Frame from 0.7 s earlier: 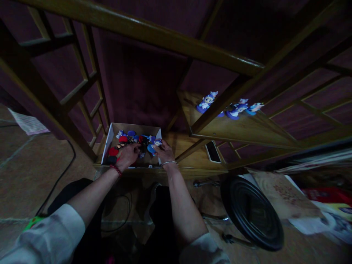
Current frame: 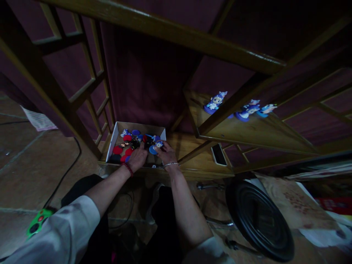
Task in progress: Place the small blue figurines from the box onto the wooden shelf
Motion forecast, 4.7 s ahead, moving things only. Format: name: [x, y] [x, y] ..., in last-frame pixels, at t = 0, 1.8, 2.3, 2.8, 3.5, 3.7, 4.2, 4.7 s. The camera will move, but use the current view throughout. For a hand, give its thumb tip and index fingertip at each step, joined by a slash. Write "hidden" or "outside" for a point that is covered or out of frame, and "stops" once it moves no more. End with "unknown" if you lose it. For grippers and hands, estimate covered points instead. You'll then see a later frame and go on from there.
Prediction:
small figurine with light blue base: [156, 147] [147, 153] stops
left hand: [144, 154]/[148, 154] [132, 165]/[142, 164] [142, 166]/[143, 168] [144, 170]/[142, 169] [145, 171]/[143, 165] [144, 172]/[143, 165] [144, 173]/[143, 166] [140, 169]/[143, 165]
right hand: [155, 147]/[157, 142] [148, 153]/[147, 147] [148, 153]/[148, 149] [147, 154]/[147, 150] [147, 154]/[148, 150] [147, 154]/[148, 150] [146, 154]/[146, 151] [146, 155]/[145, 151]

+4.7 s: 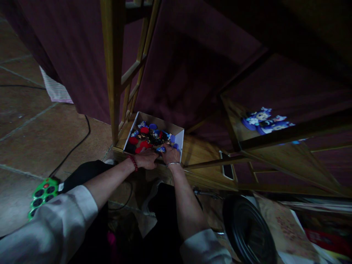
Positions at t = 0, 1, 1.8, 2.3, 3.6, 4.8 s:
small figurine with light blue base: [161, 150] [162, 151] [169, 144] [170, 145] [168, 148] [166, 152]
left hand: [156, 165]/[158, 162] [159, 152]/[163, 149] [163, 144]/[164, 142] [164, 145]/[166, 142] [166, 148]/[165, 147] [161, 154]/[162, 152]
right hand: [161, 152]/[161, 148] [162, 151]/[161, 147] [169, 146]/[172, 143] [170, 147]/[171, 142] [167, 150]/[168, 144] [166, 154]/[163, 148]

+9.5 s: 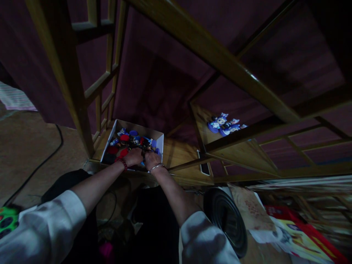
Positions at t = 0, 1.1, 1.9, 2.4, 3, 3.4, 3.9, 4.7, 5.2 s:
small figurine with light blue base: [144, 162] [146, 158] [135, 178] [163, 194] [198, 222] [218, 224] [282, 223] [311, 182] [287, 162]
right hand: [147, 160]/[145, 157] [148, 160]/[145, 155] [138, 182]/[138, 170] [161, 200]/[160, 190] [201, 233]/[192, 217] [226, 240]/[212, 217] [288, 234]/[268, 213] [301, 179]/[290, 171] [270, 156]/[267, 153]

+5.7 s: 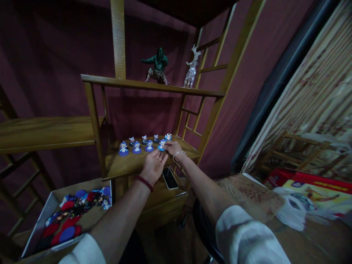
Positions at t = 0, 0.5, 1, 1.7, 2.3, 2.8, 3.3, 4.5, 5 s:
small figurine with light blue base: [162, 145] [161, 144] [160, 145] [158, 154] [147, 182] [125, 209] [88, 209] [86, 215] [80, 216]
left hand: [159, 150]/[159, 148] [159, 150]/[160, 148] [161, 150]/[161, 149] [160, 158]/[160, 155] [152, 186]/[151, 183] [125, 217]/[126, 212] unknown
right hand: [161, 147]/[162, 144] [161, 146]/[161, 144] [161, 146]/[160, 144] [159, 156]/[159, 153] [147, 189]/[147, 180] [123, 215]/[126, 210] [84, 216]/[85, 211] [86, 216]/[83, 211] [81, 215]/[79, 213]

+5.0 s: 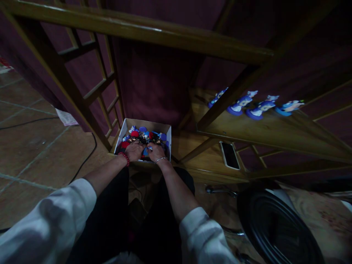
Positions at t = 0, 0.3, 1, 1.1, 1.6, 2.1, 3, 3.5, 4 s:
left hand: [142, 154]/[146, 150] [140, 156]/[145, 152] [139, 154]/[140, 151] [140, 151]/[141, 149] [151, 150]/[154, 143] [152, 146]/[156, 140] [150, 140]/[152, 141] [145, 139]/[150, 141] [145, 138]/[152, 142]
right hand: [148, 150]/[146, 148] [147, 150]/[145, 148] [145, 152]/[143, 150] [146, 151]/[144, 148] [157, 149]/[156, 145] [160, 147]/[159, 143] [151, 145]/[151, 141] stops

